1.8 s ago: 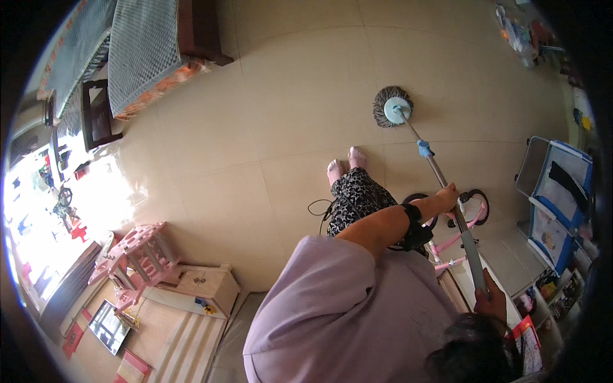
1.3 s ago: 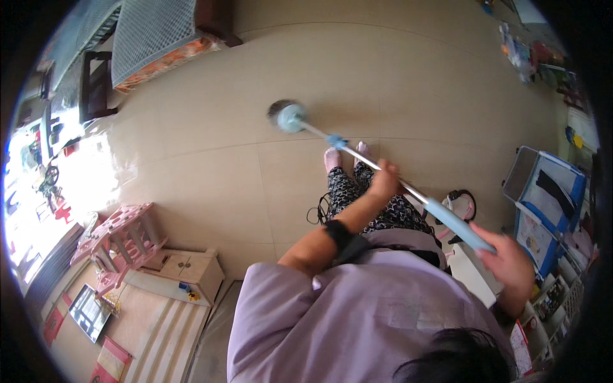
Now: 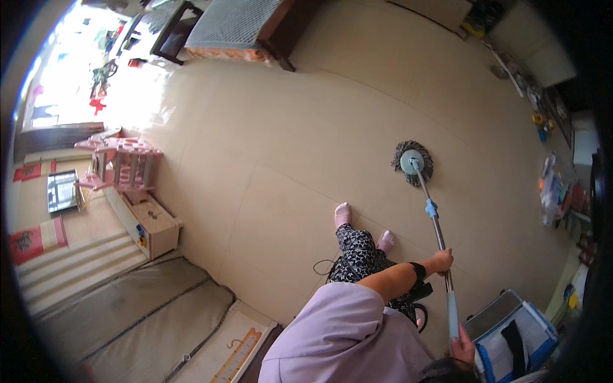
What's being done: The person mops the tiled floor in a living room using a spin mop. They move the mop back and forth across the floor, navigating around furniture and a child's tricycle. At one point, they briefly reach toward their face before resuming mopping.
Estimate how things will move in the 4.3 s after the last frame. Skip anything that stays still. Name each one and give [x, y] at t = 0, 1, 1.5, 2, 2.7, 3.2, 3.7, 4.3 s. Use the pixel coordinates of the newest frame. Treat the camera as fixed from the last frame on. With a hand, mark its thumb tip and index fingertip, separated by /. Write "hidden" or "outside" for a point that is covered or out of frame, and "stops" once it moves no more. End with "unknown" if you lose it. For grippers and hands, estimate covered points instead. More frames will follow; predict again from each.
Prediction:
spin mop with light blue handle: [431, 208] [259, 205] [399, 208] [358, 161] [258, 234] [408, 197] [317, 199] [255, 292]
left hand: [441, 272]/[442, 264] [303, 208]/[306, 211] [450, 246]/[447, 242] [414, 182]/[413, 180] [304, 219]/[307, 222] [466, 222]/[465, 218] [376, 185]/[378, 185] [287, 270]/[291, 272]
right hand: [455, 338]/[460, 322] [342, 243]/[335, 227] [480, 316]/[481, 296] [444, 267]/[443, 245] [340, 257]/[337, 240] [515, 263]/[512, 257] [421, 264]/[416, 242] [301, 294]/[291, 283]

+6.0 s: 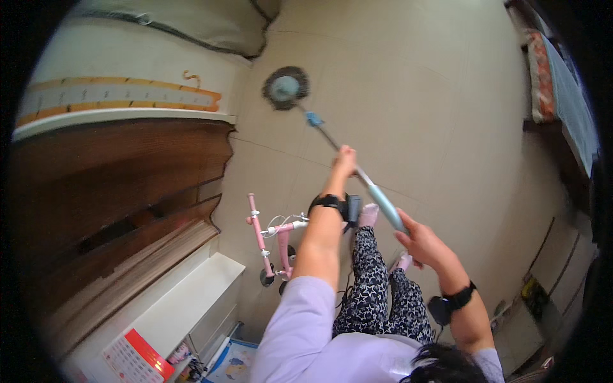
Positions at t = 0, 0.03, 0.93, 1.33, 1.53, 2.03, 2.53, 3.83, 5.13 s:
spin mop with light blue handle: [314, 120] [306, 123] [438, 290] [447, 273] [422, 234] [262, 182] [313, 155] [430, 346] [348, 251]
left hand: [354, 150]/[352, 156] [347, 154]/[345, 159] [433, 331]/[432, 331] [447, 318]/[446, 315] [444, 277]/[441, 276] [299, 189]/[300, 191] [350, 184]/[349, 188] [400, 376]/[397, 375] [357, 259]/[354, 261]
right hand: [400, 236]/[399, 212] [394, 238]/[394, 214] outside outside/[439, 381] [446, 378]/[458, 357] [349, 273]/[342, 246] [385, 282]/[387, 254] outside [379, 345]/[381, 320]

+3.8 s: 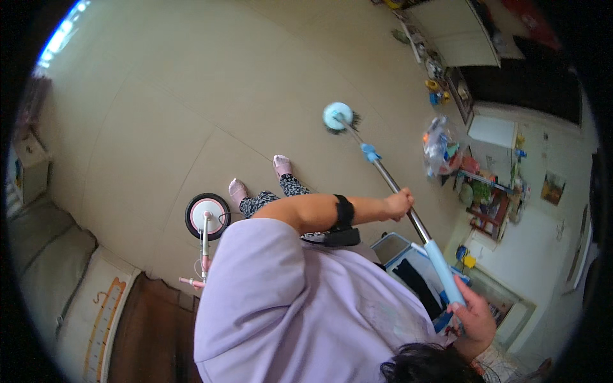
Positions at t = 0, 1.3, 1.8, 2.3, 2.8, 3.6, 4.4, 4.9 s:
spin mop with light blue handle: [370, 152] [185, 241] [315, 159] [427, 166] [388, 168] [403, 167] [409, 125] [375, 114]
left hand: [412, 199]/[409, 201] [221, 219]/[224, 221] [357, 178]/[356, 181] [437, 204]/[434, 206] [415, 200]/[412, 203] [416, 191]/[413, 193] [417, 171]/[414, 174] [372, 151]/[370, 155]
right hand: [455, 305]/[457, 276] [272, 258]/[255, 235] [442, 239]/[424, 218] [478, 267]/[468, 249] [494, 256]/[474, 239] [478, 235]/[467, 222] [495, 232]/[474, 219] [453, 194]/[435, 183]

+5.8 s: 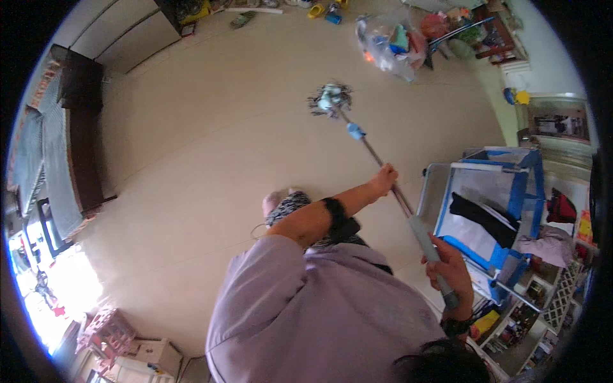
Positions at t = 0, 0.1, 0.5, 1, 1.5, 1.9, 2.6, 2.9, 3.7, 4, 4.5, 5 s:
spin mop with light blue handle: [355, 131] [349, 131] [257, 160] [176, 233] [195, 186] [186, 185] [186, 198] [179, 202] [197, 184] [276, 133] [304, 95] [170, 144]
left hand: [397, 172]/[394, 177] [391, 169]/[389, 175] [338, 172]/[337, 177] [222, 215]/[223, 214] [254, 162]/[257, 163] [229, 173]/[229, 174] [229, 186]/[231, 186] [228, 182]/[231, 184] [251, 178]/[253, 179] [336, 168]/[333, 169] [363, 144]/[360, 145] [244, 127]/[248, 130]
right hand: [434, 268]/[434, 235] [432, 270]/[431, 235] [421, 264]/[402, 224] [213, 241]/[208, 233] [268, 146]/[266, 124] [255, 166]/[244, 154] [236, 194]/[230, 190] [231, 187]/[228, 179] [277, 191]/[269, 183] [375, 187]/[372, 176] [411, 205]/[403, 174] [296, 151]/[282, 124]

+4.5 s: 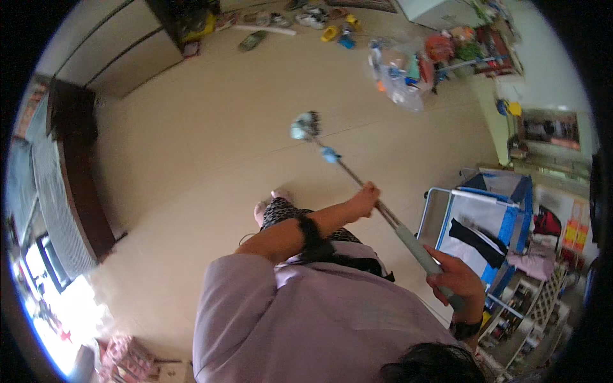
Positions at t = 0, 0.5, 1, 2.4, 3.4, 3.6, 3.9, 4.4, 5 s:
spin mop with light blue handle: [329, 155] [201, 222] [150, 301] [100, 229] [229, 133] [220, 132] [145, 122] [78, 116] [71, 109]
left hand: [380, 195]/[376, 193] [273, 193]/[276, 194] [184, 279]/[180, 278] [145, 223]/[142, 220] [277, 200]/[267, 193] [278, 191]/[268, 186] [209, 136]/[206, 136] [108, 127]/[114, 129] [92, 114]/[100, 117]
right hand: [432, 280]/[425, 248] [369, 278]/[343, 235] [164, 304]/[166, 300] [116, 221]/[120, 219] [243, 243]/[270, 232] [238, 220]/[264, 208] [147, 139]/[170, 139] [94, 102]/[101, 104] [77, 108]/[82, 108]

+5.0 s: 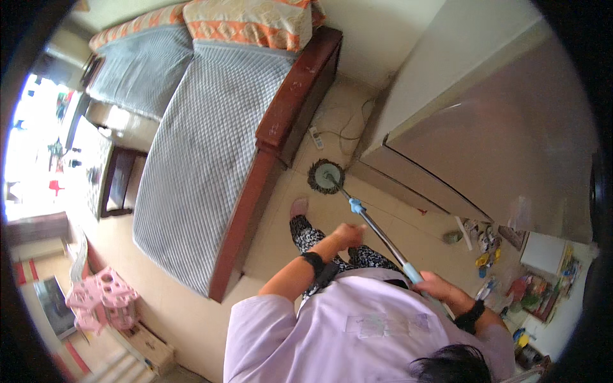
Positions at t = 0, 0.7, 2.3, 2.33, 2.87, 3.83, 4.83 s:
spin mop with light blue handle: [356, 206] [347, 110] [348, 138] [348, 134] [363, 107] [350, 113] [344, 195]
left hand: [361, 222]/[362, 230] [359, 151]/[357, 159] [358, 204]/[352, 206] [359, 201]/[353, 203] [362, 167]/[358, 168] [353, 168]/[349, 169] [360, 267]/[355, 270]
right hand: [413, 289]/[410, 286] [348, 186]/[352, 182] [338, 241]/[350, 232] [338, 239]/[351, 228] [341, 192]/[350, 187] [342, 188]/[347, 186] [349, 319]/[358, 302]

